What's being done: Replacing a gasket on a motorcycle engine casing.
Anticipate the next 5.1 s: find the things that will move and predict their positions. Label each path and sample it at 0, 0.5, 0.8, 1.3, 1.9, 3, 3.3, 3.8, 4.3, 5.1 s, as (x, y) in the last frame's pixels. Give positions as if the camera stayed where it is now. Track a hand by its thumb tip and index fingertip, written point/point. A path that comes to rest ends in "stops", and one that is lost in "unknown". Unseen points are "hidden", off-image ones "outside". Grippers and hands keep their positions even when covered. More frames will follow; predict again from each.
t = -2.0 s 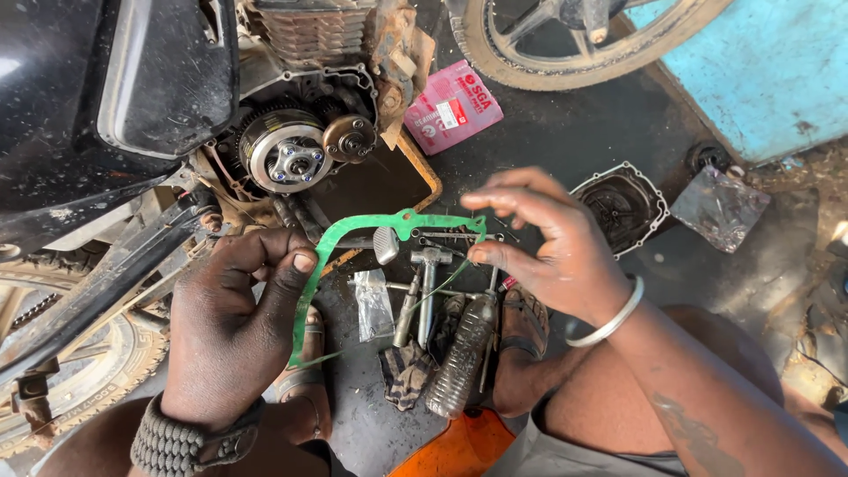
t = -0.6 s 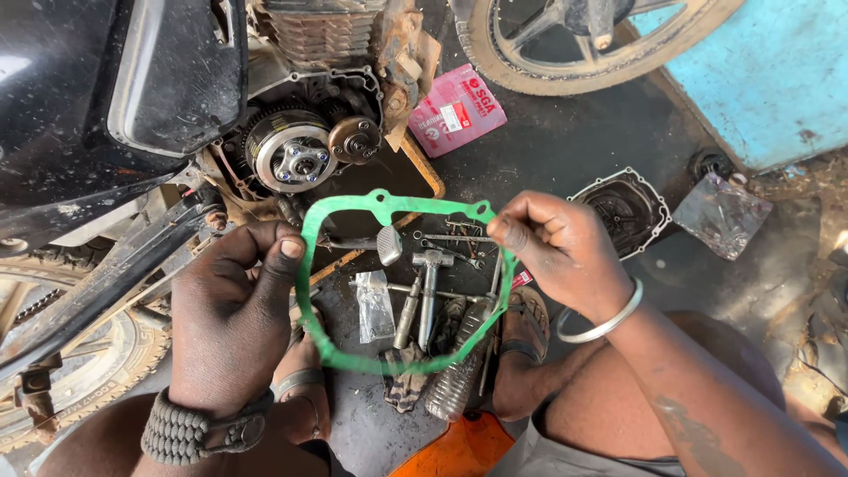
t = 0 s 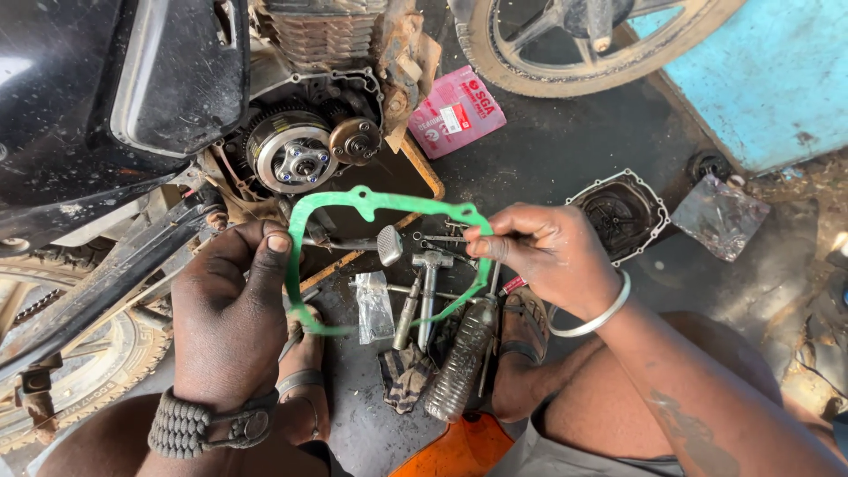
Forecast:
green gasket: (387, 201) (412, 224) (446, 246) (444, 273) (450, 285) (434, 284) (428, 275) (423, 271) (426, 284) (415, 265)
left hand: (283, 237)/(297, 238) (299, 252)/(294, 239) (408, 276)/(399, 238) (410, 282)/(412, 274) (417, 294)/(424, 284) (394, 287)/(397, 280) (378, 274)/(382, 266) (379, 277)/(384, 269) (388, 283)/(392, 275) (361, 272)/(363, 264)
right hand: (483, 247)/(476, 243) (500, 233)/(489, 223) (482, 256)/(478, 251) (499, 294)/(475, 299) (472, 300)/(459, 268) (461, 333)/(455, 321) (473, 325)/(452, 309) (462, 298)/(453, 295) (454, 295)/(454, 294) (477, 290)/(455, 263)

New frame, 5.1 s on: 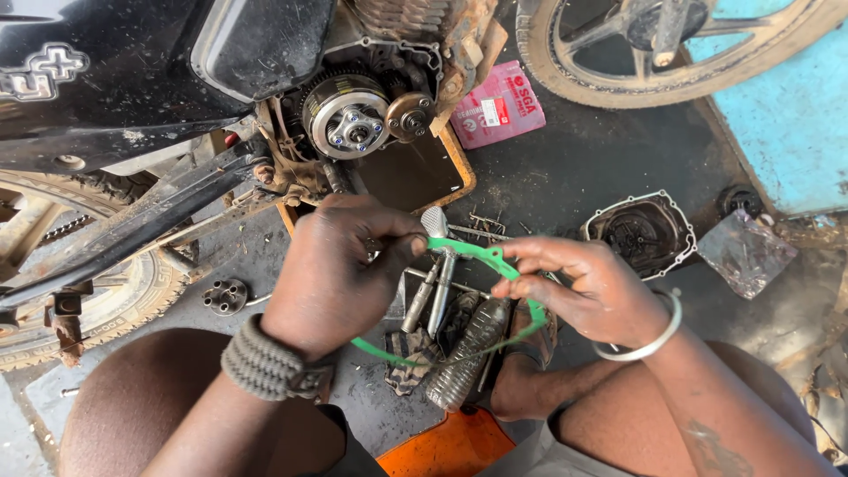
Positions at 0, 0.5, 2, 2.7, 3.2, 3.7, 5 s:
green gasket: (466, 250) (464, 245) (462, 212) (445, 206) (446, 201) (455, 218) (479, 259)
left hand: (418, 249)/(421, 241) (411, 242)/(412, 232) (369, 207)/(366, 204) (352, 200)/(351, 199) (361, 205)/(358, 203) (379, 226)/(378, 218) (451, 272)/(448, 265)
right hand: (521, 286)/(501, 256) (509, 305)/(503, 296) (541, 258)/(533, 283) (537, 265)/(531, 262) (527, 258)/(524, 254) (527, 259)/(516, 257) (504, 263)/(514, 255)

